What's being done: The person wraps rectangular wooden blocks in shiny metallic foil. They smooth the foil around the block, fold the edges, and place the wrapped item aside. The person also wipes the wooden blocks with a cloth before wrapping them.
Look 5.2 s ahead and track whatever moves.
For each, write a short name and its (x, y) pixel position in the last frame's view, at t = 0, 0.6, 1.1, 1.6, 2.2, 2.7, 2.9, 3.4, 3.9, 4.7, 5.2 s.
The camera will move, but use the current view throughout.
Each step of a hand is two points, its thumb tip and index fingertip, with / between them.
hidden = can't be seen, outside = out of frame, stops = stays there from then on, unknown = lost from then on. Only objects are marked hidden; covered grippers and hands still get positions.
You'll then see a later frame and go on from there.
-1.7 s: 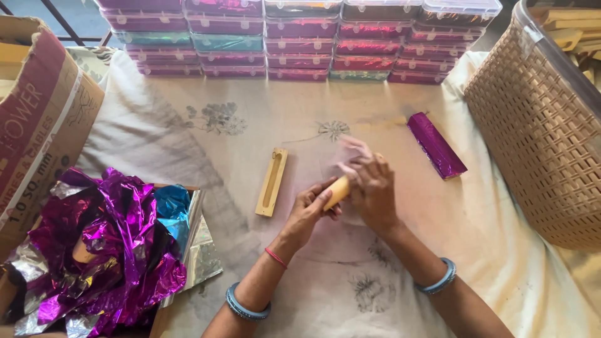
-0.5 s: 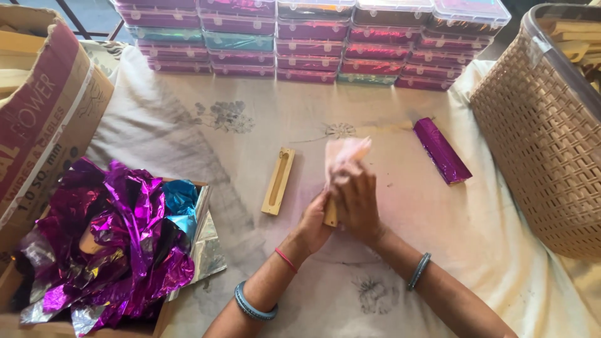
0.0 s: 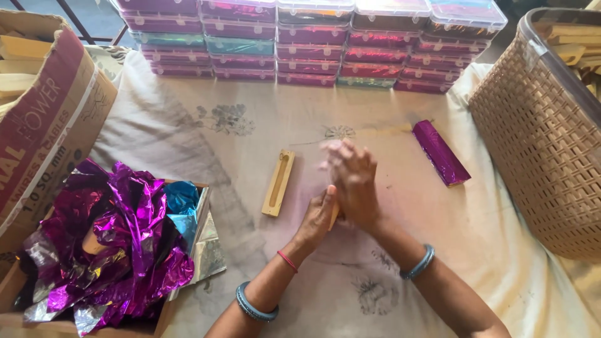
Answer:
grooved wooden block half: (334, 202) (318, 178) (319, 181) (320, 204) (322, 192) (333, 188) (332, 189) (335, 186) (319, 174) (333, 212) (306, 174)
pale pink cloth: (338, 158) (338, 184) (358, 188) (322, 187) (345, 174) (350, 180) (348, 183) (353, 178) (328, 237) (346, 168) (309, 224)
left hand: (323, 188)/(342, 189) (312, 181)/(328, 189) (332, 189)/(327, 187) (315, 187)/(332, 182) (318, 186)/(321, 174) (330, 189)/(336, 174) (331, 190)/(335, 173) (333, 192)/(336, 176) (320, 182)/(315, 158) (321, 187)/(345, 192) (294, 174)/(311, 182)
right hand: (330, 169)/(327, 159) (323, 209)/(324, 182) (360, 212)/(360, 182) (326, 216)/(324, 191) (345, 191)/(347, 180) (345, 189)/(346, 174) (342, 194)/(342, 170) (349, 198)/(347, 169) (329, 241)/(316, 203) (341, 190)/(349, 169) (309, 241)/(305, 221)

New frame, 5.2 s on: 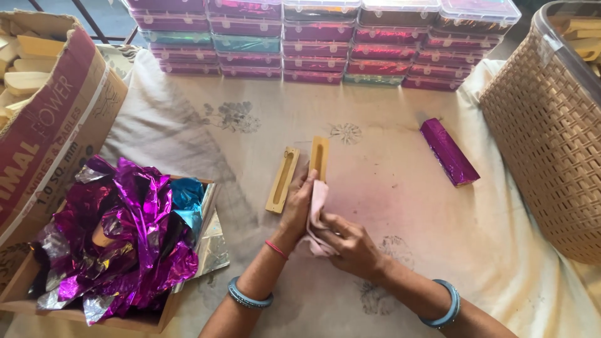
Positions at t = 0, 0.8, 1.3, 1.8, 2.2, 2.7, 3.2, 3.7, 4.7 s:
grooved wooden block half: (317, 171) (285, 175) (296, 167) (380, 169) (386, 166) (374, 165) stops
grooved wooden block half: (283, 180) hidden hidden hidden (390, 173) (378, 174) stops
pale pink cloth: (319, 221) (382, 195) (392, 193) (443, 179) (435, 185) (435, 231) (441, 237) stops
blue and silver foil sheet: (187, 203) (187, 203) (187, 203) (187, 203) (187, 203) (187, 203) (187, 203) (184, 212) (228, 190)
left hand: (305, 171)/(322, 179) (290, 181)/(277, 154) (299, 183)/(285, 158) (373, 181)/(380, 153) (372, 191)/(376, 154) (328, 234)/(332, 202) (306, 235)/(308, 216) (301, 231)/(303, 221) (252, 201)/(243, 189)
right hand: (318, 238)/(315, 218) (385, 201)/(384, 189) (393, 201)/(394, 190) (451, 184)/(453, 183) (439, 187)/(441, 181) (448, 248)/(445, 230) (283, 239)/(274, 225) (198, 216)/(201, 208) (261, 165)/(261, 168)

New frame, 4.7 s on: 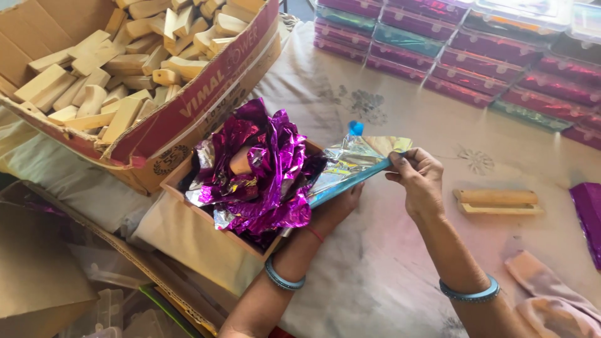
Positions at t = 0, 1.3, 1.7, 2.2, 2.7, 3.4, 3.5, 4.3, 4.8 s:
grooved wooden block half: (497, 197) (497, 197) (497, 197) (497, 197) (497, 197) (497, 197) (497, 197) (508, 207) (517, 204)
grooved wooden block half: (500, 208) (500, 208) (500, 208) (500, 208) (500, 208) (500, 208) (500, 208) (508, 213) (510, 215)
blue and silver foil sheet: (353, 165) (403, 201) (414, 213) (418, 215) (424, 213) (423, 212) (423, 218) stops
left hand: (364, 184)/(360, 170) (386, 201)/(387, 195) (393, 216)/(395, 210) (398, 222)/(395, 220) (408, 185)/(405, 180) (447, 242)/(450, 213) (450, 254)/(454, 215) (419, 243)/(456, 219) (421, 237)/(457, 221)
right hand: (394, 153)/(392, 156) (467, 221)/(475, 223) (474, 226)/(488, 203) (446, 226)/(472, 188) (465, 242)/(464, 235) (484, 249)/(471, 239) (506, 230)/(496, 218) (512, 219)/(500, 197) (502, 226)/(514, 195)

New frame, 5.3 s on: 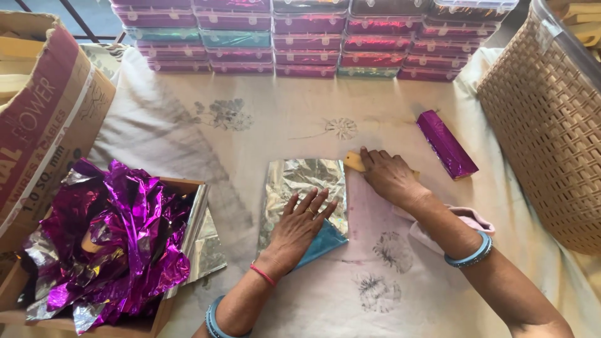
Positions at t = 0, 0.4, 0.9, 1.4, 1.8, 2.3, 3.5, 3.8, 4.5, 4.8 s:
grooved wooden block half: (377, 166) (378, 165) (394, 148) (397, 138) (361, 161) (337, 161) (329, 162) (329, 162) (332, 167) (333, 168)
grooved wooden block half: (383, 166) (390, 160) (401, 151) (405, 141) (358, 165) (336, 168) (327, 170) (327, 169) (331, 175) (331, 176)
blue and silver foil sheet: (304, 212) (307, 209) (302, 210) (316, 205) (340, 192) (337, 195) stops
left hand: (310, 225)/(333, 200) (305, 226)/(336, 199) (307, 232)/(331, 202) (322, 219)/(346, 195) (374, 221)/(371, 185) (361, 216)/(364, 190) (363, 238)/(363, 202) stops
right hand: (366, 178)/(364, 149) (365, 170)/(363, 146) (393, 151)/(397, 136) (389, 156)/(397, 135) (370, 175)/(364, 139) (344, 174)/(334, 152) (328, 170)/(327, 150) (331, 172)/(330, 150) (338, 176)/(333, 155) (335, 176)/(335, 156)

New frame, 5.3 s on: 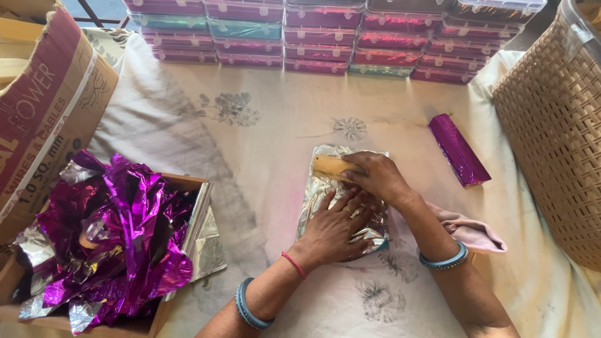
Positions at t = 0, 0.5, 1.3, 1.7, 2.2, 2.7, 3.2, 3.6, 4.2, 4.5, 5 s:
grooved wooden block half: (343, 166) (344, 166) (359, 172) (359, 171) (357, 170) (355, 169) (349, 168) (343, 183) (343, 181) (344, 181) hidden
blue and silver foil sheet: (344, 200) (346, 195) (349, 182) (352, 181) (349, 178) (350, 179) (348, 186) (351, 202) (369, 186) (347, 203) (358, 195)
left hand: (371, 243)/(375, 206) (371, 234)/(369, 206) (335, 175)/(343, 160) (330, 177)/(342, 159) (332, 177)/(341, 162) (338, 176)/(342, 162) (332, 177)/(341, 164) (381, 239)/(381, 212) (351, 177)/(354, 168) (362, 268)/(350, 261) (352, 175)/(353, 167)
right hand: (345, 173)/(345, 155) (345, 178)/(344, 156) (372, 163)/(370, 141) (382, 172)/(379, 157) (375, 176)/(368, 163) (374, 161)/(377, 154) (381, 176)/(379, 169) (380, 188)/(379, 182) (381, 195)/(382, 184) (381, 193)/(382, 188) (385, 196)/(384, 191)

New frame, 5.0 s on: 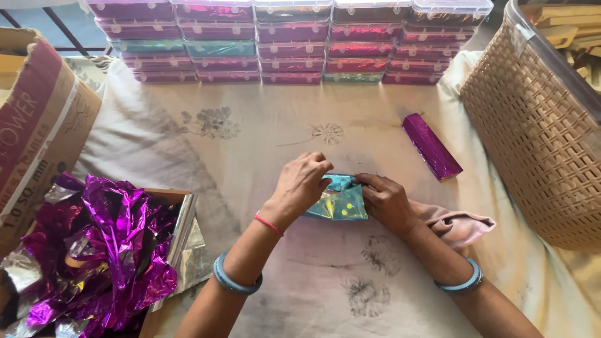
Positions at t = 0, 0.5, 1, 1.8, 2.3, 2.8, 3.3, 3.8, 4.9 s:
blue and silver foil sheet: (336, 198) (330, 212) (338, 210) (338, 195) (327, 193) (327, 212) (336, 216) (338, 206) (337, 205)
left hand: (328, 180)/(329, 171) (318, 191)/(324, 177) (319, 193)/(326, 177) (317, 191)/(325, 176) (323, 195)/(328, 178) (328, 258)/(331, 256) (338, 223)/(323, 227) (339, 216)/(345, 193) (327, 194)/(330, 185)
right hand: (363, 197)/(362, 193) (360, 198)/(358, 193) (357, 179)/(359, 168) (368, 169)/(365, 156) (346, 193)/(343, 178) (344, 195)/(343, 181) (343, 201)/(346, 184) stops

